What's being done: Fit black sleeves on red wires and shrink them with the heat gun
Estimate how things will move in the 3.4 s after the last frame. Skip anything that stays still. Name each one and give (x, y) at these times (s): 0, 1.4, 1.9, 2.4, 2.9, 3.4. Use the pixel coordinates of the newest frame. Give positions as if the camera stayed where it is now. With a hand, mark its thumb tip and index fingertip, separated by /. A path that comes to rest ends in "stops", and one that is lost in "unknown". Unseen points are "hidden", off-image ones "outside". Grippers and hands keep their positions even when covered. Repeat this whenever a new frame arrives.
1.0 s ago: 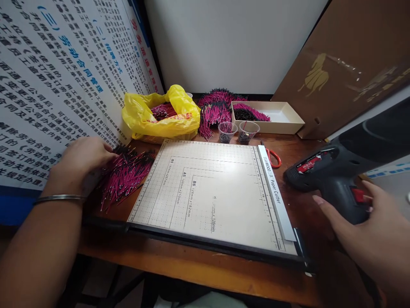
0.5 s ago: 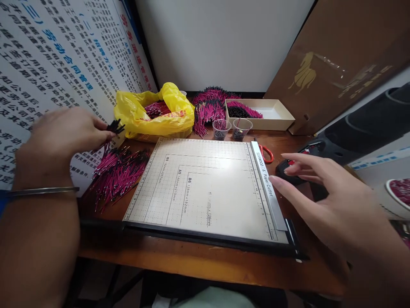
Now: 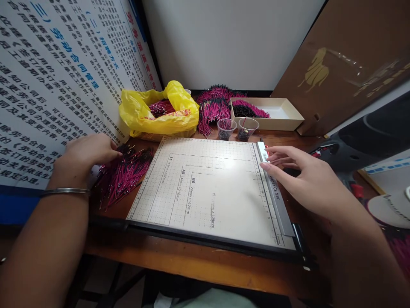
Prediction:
small bunch of red wires with black sleeves: (119, 152) (118, 153) (113, 143) (169, 164) (239, 189) (240, 190)
left hand: (121, 153)/(113, 159) (122, 152)/(116, 154) (113, 145)/(106, 143) unknown
right hand: (261, 162)/(262, 153) (261, 166)/(262, 159) (262, 165)/(263, 159) (266, 165)/(263, 158) (261, 176)/(253, 172) (258, 190)/(253, 192)

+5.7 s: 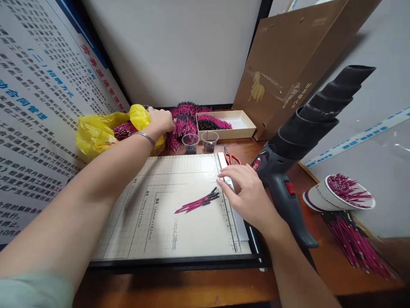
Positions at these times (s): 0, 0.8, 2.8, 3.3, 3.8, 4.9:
small bunch of red wires with black sleeves: (198, 203) (207, 200) (209, 198) (209, 197) (209, 198) (208, 201)
right hand: (218, 180)/(216, 182) (221, 193)/(217, 197) unknown

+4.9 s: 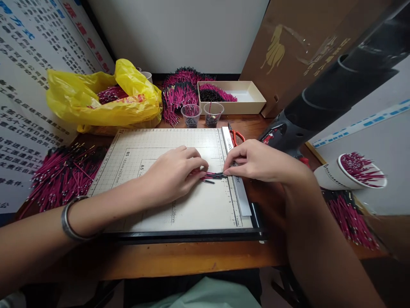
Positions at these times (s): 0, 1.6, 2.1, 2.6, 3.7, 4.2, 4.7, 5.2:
right hand: (225, 171)/(225, 176) (227, 170)/(229, 176) (226, 165)/(229, 172) (225, 163)/(216, 166) (227, 173)/(225, 179) (231, 171)/(228, 179) (227, 171)/(224, 176) (222, 166)/(225, 173)

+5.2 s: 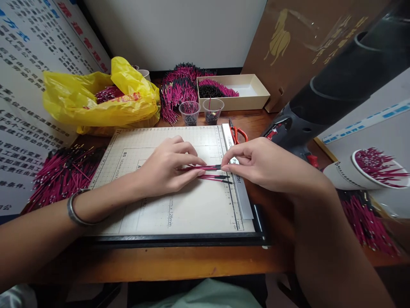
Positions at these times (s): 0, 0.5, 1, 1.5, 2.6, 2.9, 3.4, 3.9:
left hand: (204, 168)/(206, 169) (202, 166)/(205, 169) (205, 167)/(211, 168) (202, 164)/(214, 165) (200, 169)/(210, 170) (197, 169)/(209, 160) (192, 158)/(194, 163) (199, 168)/(201, 172)
right hand: (221, 166)/(224, 173) (214, 166)/(212, 174) (215, 164)/(217, 175) (215, 163)/(218, 173) (212, 167)/(217, 177) (216, 173)/(219, 183) (225, 184)/(225, 187) (224, 173)/(229, 178)

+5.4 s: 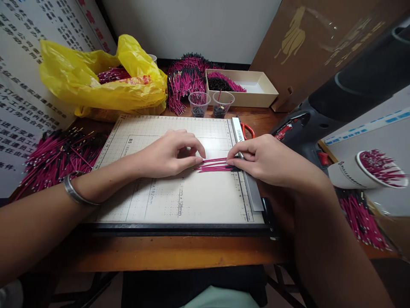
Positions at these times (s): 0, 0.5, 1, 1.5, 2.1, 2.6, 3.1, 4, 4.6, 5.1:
left hand: (202, 158)/(202, 162) (212, 162)/(216, 160) (211, 157)/(212, 158) (208, 154)/(209, 156) (209, 153)/(206, 155) (207, 155)/(205, 159) (210, 175)/(210, 160) (204, 168)/(210, 156) (205, 168)/(210, 154) (210, 177)/(211, 157)
right hand: (227, 159)/(228, 166) (222, 155)/(223, 161) (221, 155)/(223, 161) (225, 154)/(228, 161) (228, 154)/(231, 162) (228, 156)/(231, 163) (229, 158)/(230, 161) (230, 166)/(230, 170) (234, 163)/(232, 168) (234, 166)/(235, 170)

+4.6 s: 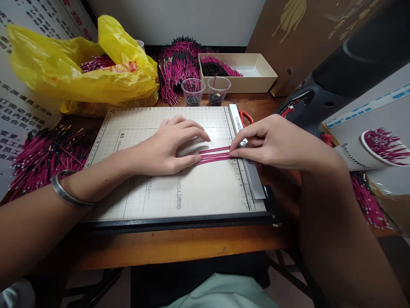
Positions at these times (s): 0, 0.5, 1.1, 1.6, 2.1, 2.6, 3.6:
small bunch of red wires with black sleeves: (215, 155) (216, 155) (216, 154) (215, 154) (215, 155) (216, 155) (232, 154)
left hand: (203, 158)/(208, 145) (209, 167)/(209, 147) (207, 161)/(208, 145) (204, 158)/(209, 146) (206, 158)/(208, 146) (206, 166)/(210, 147) (219, 207)/(232, 162)
right hand: (234, 152)/(232, 157) (233, 155)/(235, 159) (235, 151)/(236, 156) (231, 153)/(235, 158) (232, 156)/(232, 162) (229, 148)/(232, 152) (243, 131)/(238, 116)

